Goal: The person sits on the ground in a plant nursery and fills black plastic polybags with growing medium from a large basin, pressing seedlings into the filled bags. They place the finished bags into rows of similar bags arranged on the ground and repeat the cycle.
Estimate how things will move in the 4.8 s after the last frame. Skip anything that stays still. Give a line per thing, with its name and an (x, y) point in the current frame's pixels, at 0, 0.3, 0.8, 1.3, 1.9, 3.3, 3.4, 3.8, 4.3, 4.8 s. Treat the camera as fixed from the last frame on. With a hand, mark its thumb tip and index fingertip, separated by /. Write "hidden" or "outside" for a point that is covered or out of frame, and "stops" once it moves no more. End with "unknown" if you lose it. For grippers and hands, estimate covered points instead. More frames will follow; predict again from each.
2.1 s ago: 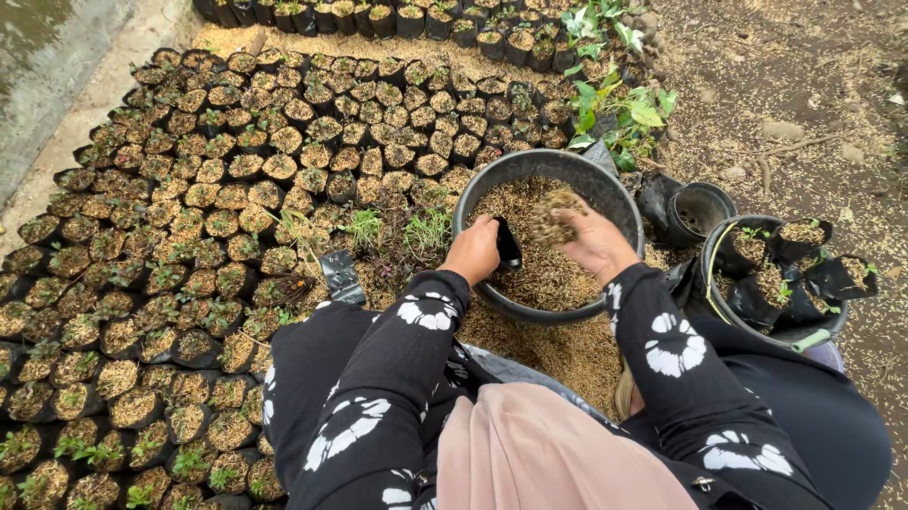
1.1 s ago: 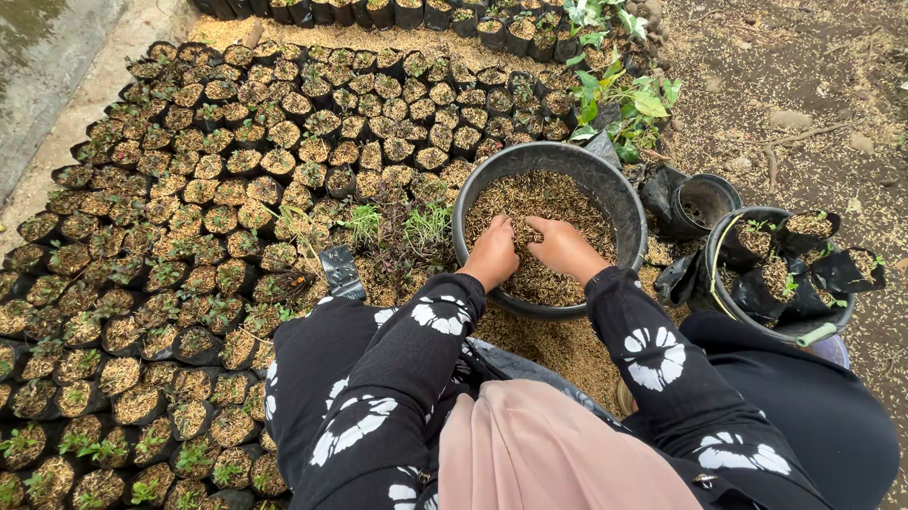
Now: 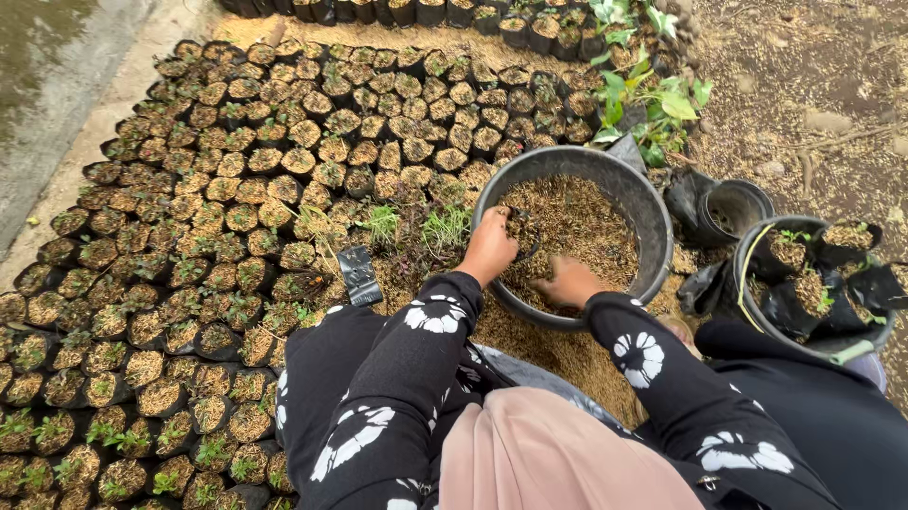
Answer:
black plastic polybag: (521, 237) (526, 232) (533, 248) (539, 252) (545, 279) (547, 265) (547, 271) (542, 265) (547, 237) (555, 240)
left hand: (509, 239)/(505, 211) (515, 236)/(511, 210) (523, 254)/(518, 229) (532, 268)/(533, 239) (530, 289)/(530, 255) (520, 260)/(535, 225) (521, 258)/(527, 236) (516, 258)/(516, 264) (541, 231)/(516, 209) (547, 242)/(547, 224)
right hand: (533, 284)/(553, 264) (549, 298)/(537, 272) (565, 236)/(560, 206) (549, 255)/(551, 226) (566, 264)/(559, 246) (558, 287)/(564, 273) (567, 290)/(568, 276) (559, 253)/(557, 233) (576, 237)/(570, 235) (581, 231)/(581, 211)

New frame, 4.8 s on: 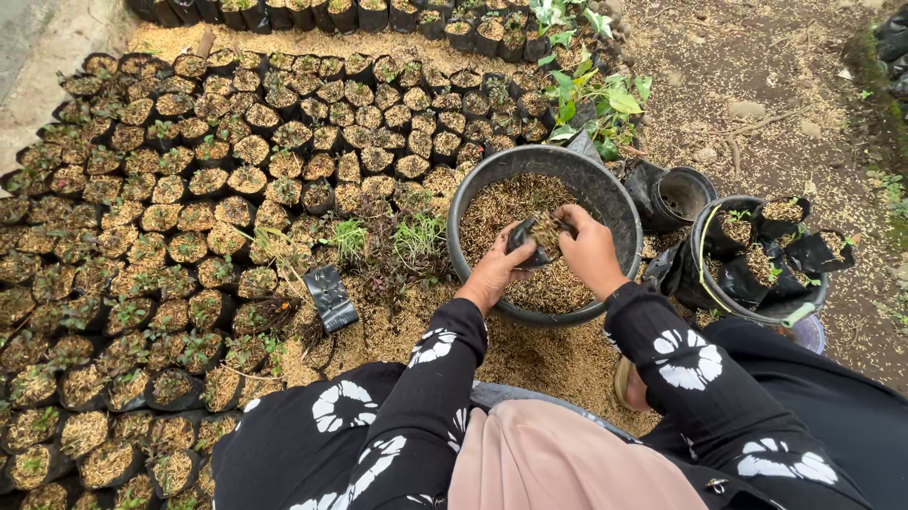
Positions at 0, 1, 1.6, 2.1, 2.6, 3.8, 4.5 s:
black plastic polybag: (536, 241) (531, 245) (491, 217) (489, 218) (507, 232) (515, 241) (496, 230)
left hand: (530, 243)/(525, 225) (496, 220)/(523, 231) (495, 222)/(479, 206) (484, 215)/(473, 207) (497, 232)/(478, 219) (518, 227)/(508, 222) (494, 230)/(482, 218)
right hand: (562, 230)/(559, 209) (554, 228)/(555, 215) (530, 185)/(523, 183) (500, 275)/(499, 253) (548, 244)/(534, 233) (520, 236)/(515, 212) (506, 291)/(508, 267)

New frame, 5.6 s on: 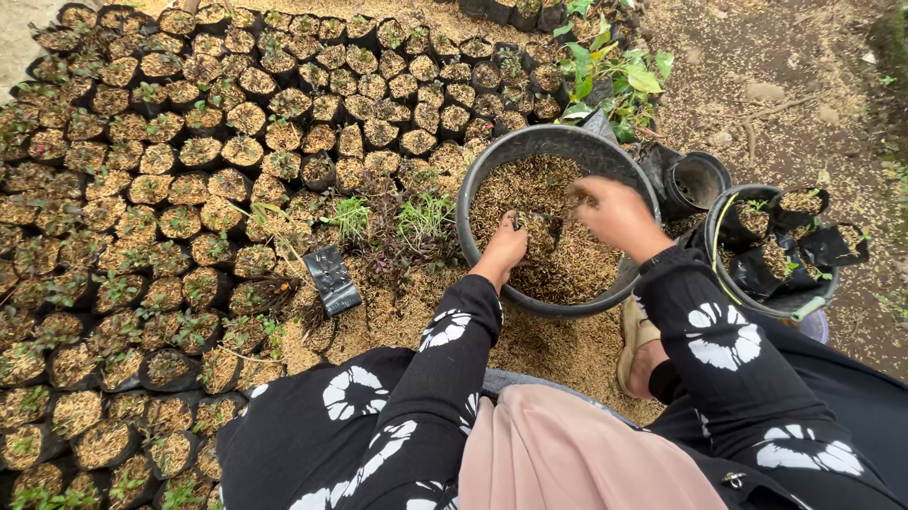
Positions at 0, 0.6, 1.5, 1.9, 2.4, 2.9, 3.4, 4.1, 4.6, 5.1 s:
black plastic polybag: (536, 234) (541, 243) (544, 243) (545, 246) (535, 259) (530, 259) (530, 267) (529, 267) (541, 237) (543, 242)
left hand: (522, 235)/(515, 212) (539, 238)/(525, 212) (547, 234)/(532, 215) (536, 258)/(536, 225) (526, 230)/(523, 203) (390, 242)/(391, 241) (434, 234)/(407, 235) (430, 228)/(414, 231) (413, 239)/(400, 229) (440, 228)/(421, 237)
right hand: (574, 212)/(567, 188) (553, 247)/(548, 219) (550, 243)/(554, 227) (547, 258)/(544, 229) (545, 265)/(533, 242) (543, 261)/(529, 241) (542, 263)/(526, 243) (544, 255)/(528, 235) (549, 247)/(551, 209) (550, 233)/(551, 219)

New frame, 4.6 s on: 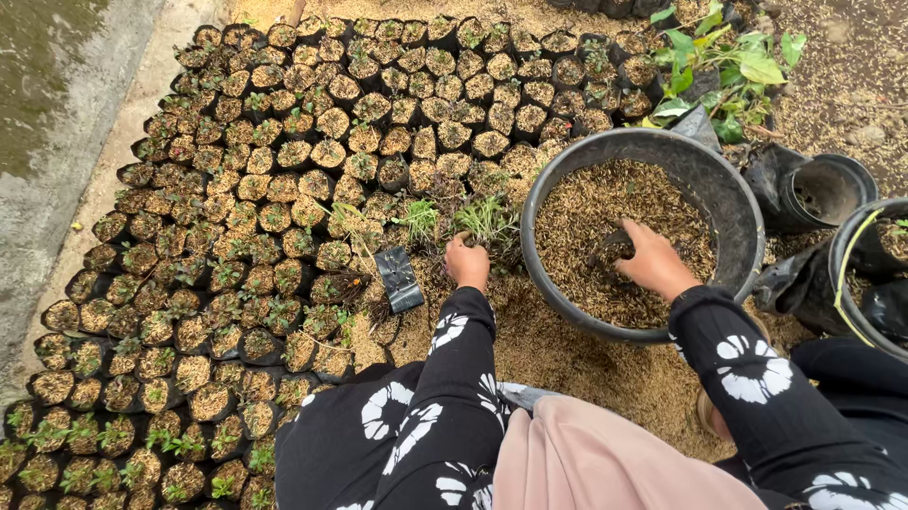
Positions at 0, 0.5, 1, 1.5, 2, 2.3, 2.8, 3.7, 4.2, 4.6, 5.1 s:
bunch of green seedlings: (481, 222) (486, 220) (482, 221) (490, 191) (565, 213) (580, 227) (534, 196) (513, 204) (490, 218) (478, 209) (489, 222)
single green seedling: hidden hidden hidden hidden hidden hidden hidden (567, 192) (580, 217) (646, 190) (684, 204)
left hand: (477, 244)/(465, 233) (504, 235)/(485, 243) (482, 235)/(480, 237) (503, 209)/(506, 202) (576, 251)/(580, 244) (581, 266)/(589, 260) (539, 232)/(540, 221) (538, 231)/(533, 212) (495, 228)/(489, 215) (492, 227)/(470, 219) (612, 257)/(627, 215)
right hand: (621, 263)/(626, 221) (622, 249)/(625, 234) (616, 248)/(615, 232) (619, 242)/(617, 229) (615, 249)/(615, 233) (623, 249)/(620, 234) (608, 230)/(603, 217) (580, 234)/(576, 230) (625, 231)/(626, 223) (647, 227)/(642, 222) (674, 244)/(675, 239)

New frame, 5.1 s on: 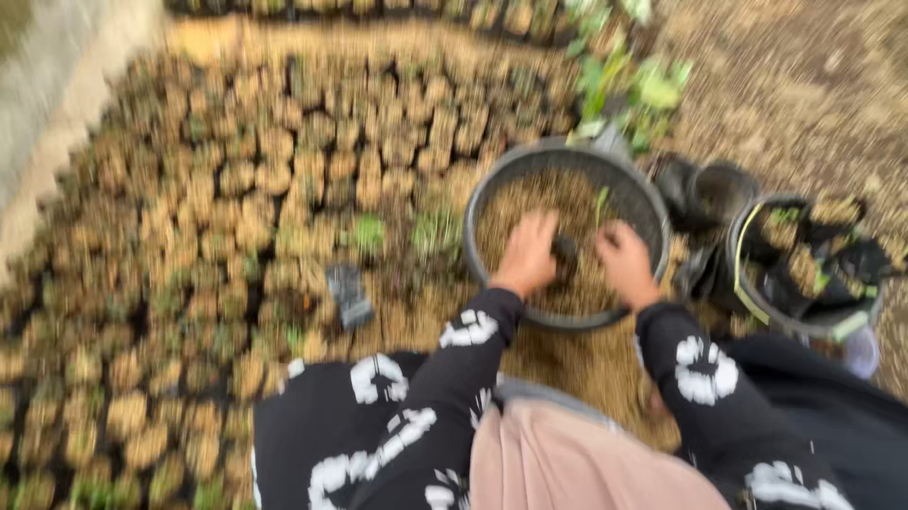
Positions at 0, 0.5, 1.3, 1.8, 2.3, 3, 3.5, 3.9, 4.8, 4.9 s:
black plastic polybag: (559, 255) (566, 258) (546, 253) (558, 278) (554, 280) (562, 265) (540, 226) (507, 209) (520, 225) (521, 224)
single green seedling: (602, 205) (587, 214) (624, 238) (591, 259) (562, 266) (568, 263) (554, 212) (485, 194) (519, 205) (521, 205)
left hand: (545, 256)/(554, 217) (561, 248)/(573, 240) (545, 254)/(544, 252) (552, 272)/(551, 259) (552, 275)/(552, 259) (565, 271)/(558, 248) (518, 204)/(539, 211) (478, 196)/(485, 192) (500, 205)/(513, 206) (502, 204)/(518, 206)
right hand: (597, 241)/(597, 237) (592, 247)/(596, 240) (591, 263)/(583, 254) (570, 286)/(571, 276) (570, 297)/(571, 289) (574, 274)/(575, 248) (557, 227)/(552, 198) (561, 221)/(553, 206) (557, 209)/(551, 179) (556, 202)/(559, 175)

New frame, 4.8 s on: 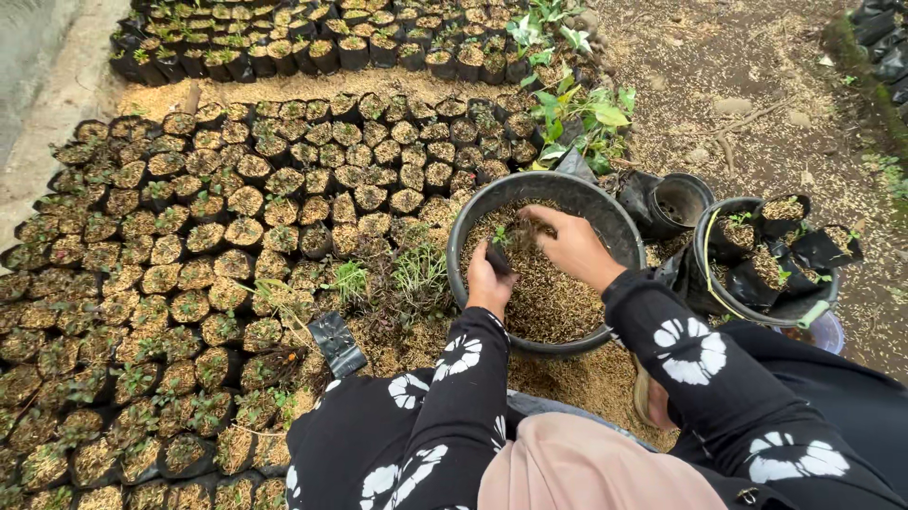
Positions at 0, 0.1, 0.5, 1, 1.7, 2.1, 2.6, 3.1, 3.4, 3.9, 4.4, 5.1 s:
black plastic polybag: (502, 255) (503, 254) (520, 236) (518, 245) (500, 237) (509, 250) (517, 249) (513, 249) (518, 250) (506, 245) (501, 237) (498, 247)
single green seedling: (499, 235) (502, 235) (508, 204) (500, 233) (510, 235) (527, 250) (528, 230) (525, 229) (523, 229) (520, 229) (510, 220) (510, 245)
left hand: (481, 238)/(493, 237) (483, 237)/(498, 237) (491, 234)/(507, 225) (489, 230)/(504, 226) (479, 229)/(476, 226) (492, 234)/(490, 232) (493, 235)/(490, 235) (489, 235)/(487, 235) (491, 233)/(491, 234) (474, 235)/(488, 231) (475, 239)/(487, 225) (473, 237)/(479, 230)
right hand: (539, 238)/(530, 210) (537, 231)/(537, 205) (548, 223)/(551, 222) (545, 216)/(537, 210) (547, 313)/(531, 300) (541, 263)/(530, 253) (537, 253)/(532, 234) (547, 247)/(536, 234) (542, 254)/(532, 236) (549, 244)/(539, 225) (534, 263)/(531, 254) (548, 246)/(541, 229)

